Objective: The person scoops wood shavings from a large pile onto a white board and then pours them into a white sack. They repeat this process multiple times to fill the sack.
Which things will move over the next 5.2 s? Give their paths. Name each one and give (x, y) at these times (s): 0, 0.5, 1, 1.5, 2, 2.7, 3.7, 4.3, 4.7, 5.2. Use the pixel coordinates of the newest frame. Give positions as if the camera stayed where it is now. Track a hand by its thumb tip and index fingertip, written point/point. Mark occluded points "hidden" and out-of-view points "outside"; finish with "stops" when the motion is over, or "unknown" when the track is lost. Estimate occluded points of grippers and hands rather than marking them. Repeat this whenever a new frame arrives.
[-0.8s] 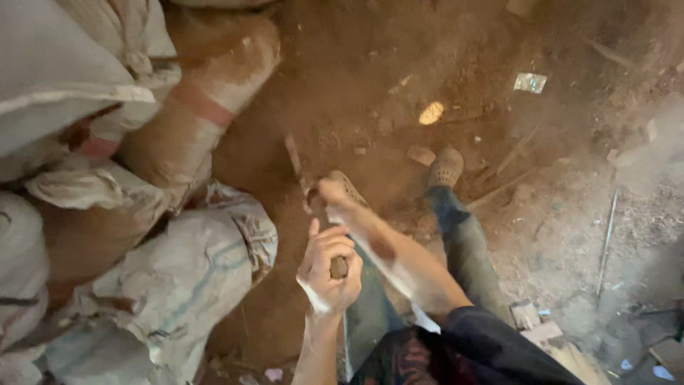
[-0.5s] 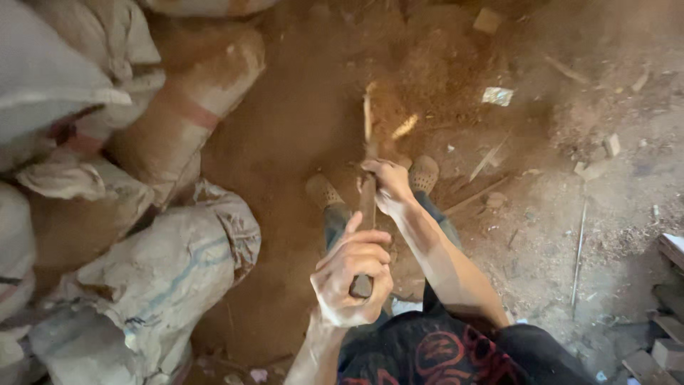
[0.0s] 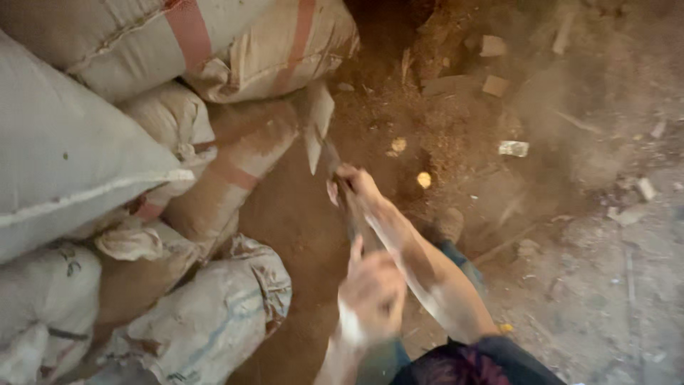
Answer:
long-handled wooden scraper: (340, 182) (385, 156) (306, 187) (401, 161) (346, 155) (440, 195) (452, 327) (449, 277) (463, 329) (529, 295)
left hand: (398, 282)/(400, 289) (446, 240)/(445, 230) (311, 260)/(307, 263) (451, 223)/(453, 220) (383, 239)/(383, 237) (502, 354)/(485, 371) (423, 354)/(453, 341) (485, 339)/(492, 334) (478, 348)/(487, 340) (618, 375)/(562, 365)
right hand: (337, 168)/(334, 169) (383, 143)/(377, 149) (310, 183)/(310, 184) (398, 152)/(389, 149) (341, 147)/(334, 150) (416, 190)/(415, 185) (444, 302)/(437, 298) (437, 234)/(424, 229) (457, 304)/(445, 298) (502, 247)/(481, 236)

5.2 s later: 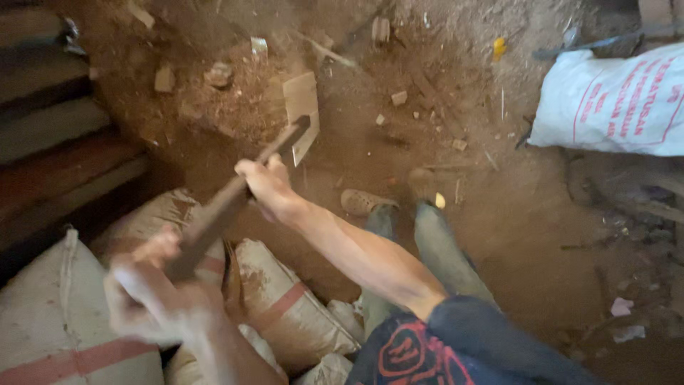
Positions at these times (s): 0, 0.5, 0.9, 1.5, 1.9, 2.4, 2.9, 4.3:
long-handled wooden scraper: (248, 180) (417, 105) (273, 116) (335, 112) (313, 119) (339, 156) (307, 214) (238, 170)
bundle of thin wood strips: (422, 80) (422, 80) (422, 80) (422, 80) (422, 80) (422, 80) (422, 80) (340, 80)
left hand: (123, 261)/(163, 270) (381, 78)/(378, 95) (164, 107)/(168, 136) (262, 105)/(266, 121) (280, 175)/(290, 215) (282, 209)/(279, 233) (258, 340)/(259, 379) (312, 127)/(291, 130)
right hand: (244, 169)/(260, 168) (408, 85)/(415, 93) (257, 72)/(281, 67) (323, 88)/(333, 90) (289, 114)/(293, 94) (326, 151)/(334, 147) (280, 220)/(279, 203) (333, 68)/(335, 70)

